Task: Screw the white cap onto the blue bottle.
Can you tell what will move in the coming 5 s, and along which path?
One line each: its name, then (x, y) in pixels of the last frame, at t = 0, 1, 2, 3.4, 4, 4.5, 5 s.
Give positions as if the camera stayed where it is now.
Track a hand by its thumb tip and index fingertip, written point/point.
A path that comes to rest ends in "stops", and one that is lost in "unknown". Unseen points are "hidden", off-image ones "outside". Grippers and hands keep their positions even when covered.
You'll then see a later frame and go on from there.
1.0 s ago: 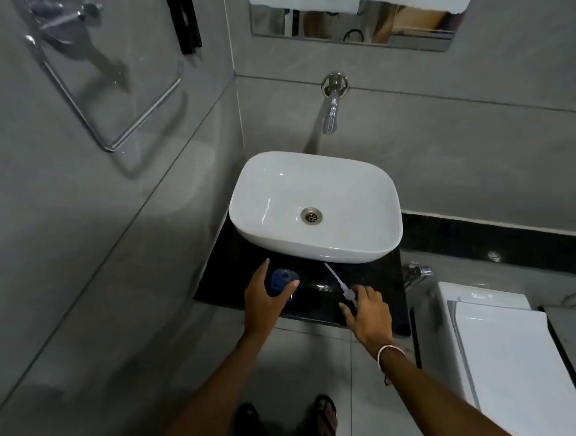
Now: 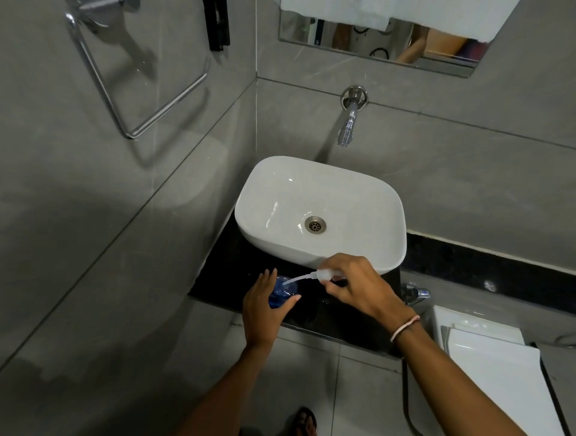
white pump cap with tube: (321, 275) (286, 282) stops
right hand: (324, 281)/(318, 270) (290, 293)/(291, 276) (280, 292)/(292, 278) (280, 291)/(283, 276) (279, 292)/(283, 277) (279, 290)/(285, 274) (276, 289)/(281, 275)

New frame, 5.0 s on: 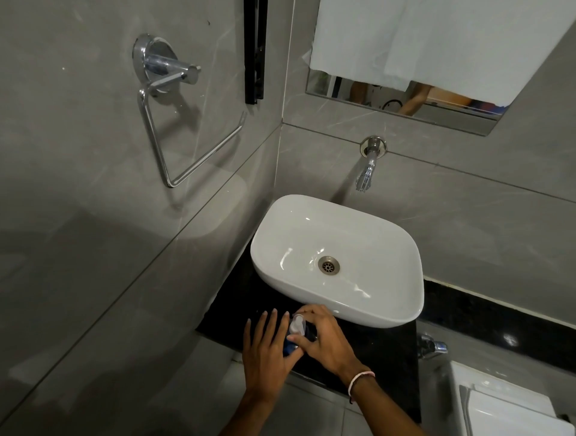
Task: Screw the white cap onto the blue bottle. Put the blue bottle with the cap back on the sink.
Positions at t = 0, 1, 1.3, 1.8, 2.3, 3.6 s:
blue bottle: (294, 340) (294, 339) (293, 339) (293, 338) (293, 338) (241, 304)
white pump cap with tube: (298, 325) (297, 324) (298, 323) (297, 325) (297, 323) (239, 292)
left hand: (303, 354)/(285, 321) (300, 351)/(286, 320) (303, 346)/(285, 320) (305, 345)/(286, 318) (305, 342)/(286, 316) (261, 304)/(235, 272)
right hand: (287, 334)/(293, 318) (290, 328)/(293, 320) (294, 337)/(294, 305) (291, 338)/(294, 313) (297, 336)/(296, 313) (287, 295)/(291, 282)

